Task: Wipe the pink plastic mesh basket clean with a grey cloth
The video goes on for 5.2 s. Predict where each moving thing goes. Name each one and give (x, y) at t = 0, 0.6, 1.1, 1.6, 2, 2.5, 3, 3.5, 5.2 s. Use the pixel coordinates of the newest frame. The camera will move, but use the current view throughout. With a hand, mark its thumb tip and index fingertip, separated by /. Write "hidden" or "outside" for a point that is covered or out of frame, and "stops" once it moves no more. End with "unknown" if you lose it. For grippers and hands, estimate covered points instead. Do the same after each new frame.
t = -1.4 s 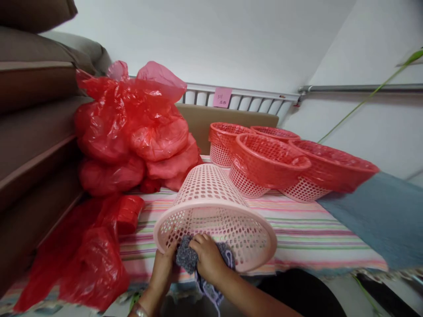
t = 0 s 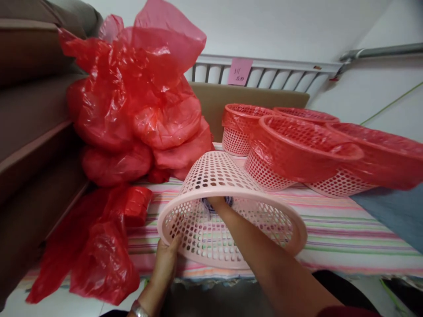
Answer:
pale pink mesh basket: (226, 211) (217, 209) (219, 209) (227, 210) (220, 209) (223, 210) (226, 209) (225, 209) (219, 208)
grey cloth with purple trim: (215, 203) (205, 258) (207, 218) (208, 232) (208, 244) (208, 211) (215, 203) (212, 205) (213, 247)
left hand: (182, 228)/(175, 213) (183, 228)/(177, 214) (184, 230)/(178, 215) (188, 232)/(182, 216) (187, 234)/(181, 217) (188, 234)/(182, 218) (189, 234)/(183, 219) (189, 233)/(182, 218) (182, 231)/(178, 215)
right hand: (205, 180)/(203, 175) (201, 256)/(194, 248) (204, 206)/(199, 199) unknown

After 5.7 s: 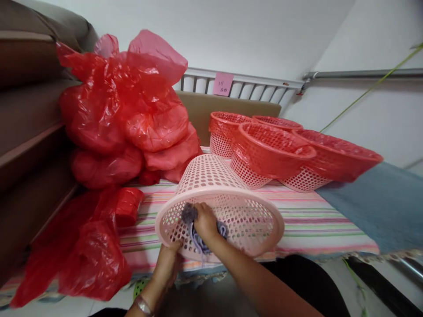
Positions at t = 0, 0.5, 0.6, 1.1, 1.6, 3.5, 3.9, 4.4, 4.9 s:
grey cloth with purple trim: (201, 227) (206, 202) (205, 204) (210, 262) (202, 210) (201, 208) (207, 257) (200, 220) (204, 205)
left hand: (185, 237)/(181, 221) (186, 235)/(181, 221) (186, 235)/(180, 221) (179, 227)/(180, 217) (175, 226)/(169, 212) (184, 230)/(180, 223) (186, 228)/(184, 222) (174, 221)/(169, 208) (175, 224)/(169, 213)
right hand: (199, 216)/(192, 206) (197, 185)/(194, 177) (197, 191)/(193, 183) (204, 255)/(193, 247) (199, 196)/(193, 190) (197, 200)/(191, 193) (203, 252)/(192, 247) (198, 209)/(192, 201) (196, 192)/(191, 185)

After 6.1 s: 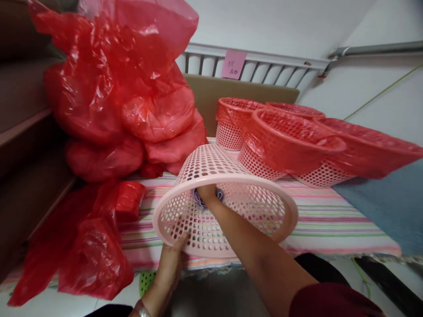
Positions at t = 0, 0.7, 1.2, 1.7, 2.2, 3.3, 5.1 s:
pale pink mesh basket: (221, 202) (212, 204) (213, 204) (234, 208) (221, 202) (221, 201) (217, 201)
grey cloth with purple trim: hidden (200, 244) (203, 251) (211, 211) (211, 197) (209, 197) (206, 245)
left hand: (185, 227)/(178, 214) (176, 224)/(173, 213) (178, 225)/(175, 213) (197, 236)/(192, 220) (183, 225)/(176, 210) (187, 230)/(180, 214) (182, 227)/(177, 214)

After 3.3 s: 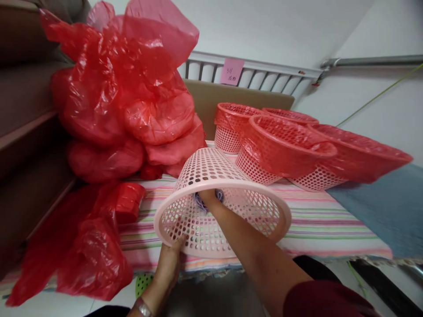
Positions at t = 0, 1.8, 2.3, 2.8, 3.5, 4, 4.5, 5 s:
pale pink mesh basket: (219, 203) (216, 204) (218, 206) (217, 204) (218, 207) (217, 204) (222, 210) (229, 210)
grey cloth with purple trim: (208, 200) (205, 247) (203, 218) (204, 208) (206, 227) (206, 205) (219, 263) (216, 207)
left hand: (186, 232)/(179, 216) (181, 228)/(176, 216) (181, 225)/(174, 210) (181, 227)/(174, 213) (181, 229)/(174, 211) (183, 230)/(174, 214) (194, 238)/(186, 219) (200, 239)/(190, 220)
right hand: (199, 179)/(195, 173) (201, 243)/(189, 231) (201, 206)/(195, 193) (195, 190)/(193, 179) (204, 218)/(196, 206) (197, 183)/(195, 173) (217, 258)/(203, 248) (209, 179)/(209, 171)

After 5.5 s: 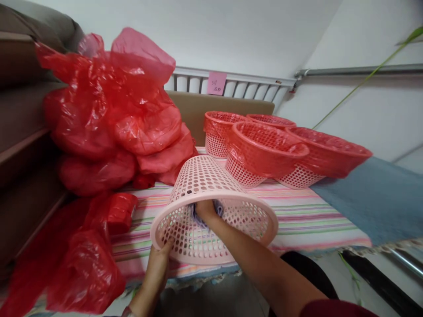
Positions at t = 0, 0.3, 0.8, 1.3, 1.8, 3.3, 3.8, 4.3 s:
pale pink mesh basket: (211, 210) (212, 211) (209, 209) (208, 207) (206, 207) (206, 205) (203, 208) (208, 208)
grey cloth with purple trim: (206, 212) (205, 260) (202, 209) (201, 207) (199, 229) (196, 211) (197, 255) (197, 208)
left hand: (174, 232)/(167, 217) (176, 232)/(170, 217) (176, 236)/(170, 221) (178, 237)/(172, 222) (177, 237)/(171, 221) (181, 236)/(175, 223) (171, 230)/(165, 218) (170, 232)/(165, 219)
right hand: (195, 196)/(191, 187) (202, 260)/(188, 249) (194, 184)/(195, 174) (190, 193)/(188, 181) (195, 222)/(187, 216) (188, 201)/(184, 190) (197, 255)/(185, 242) (187, 183)/(187, 175)

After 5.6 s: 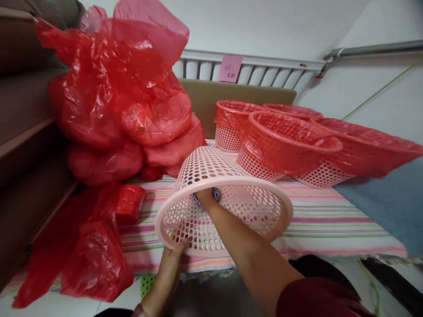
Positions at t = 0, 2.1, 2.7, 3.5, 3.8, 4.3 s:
pale pink mesh basket: hidden (224, 207) (222, 203) (216, 205) stops
grey cloth with purple trim: (206, 198) (210, 226) (210, 238) (210, 255) (208, 209) (209, 211)
right hand: (198, 176)/(196, 170) (207, 220)/(197, 211) unknown

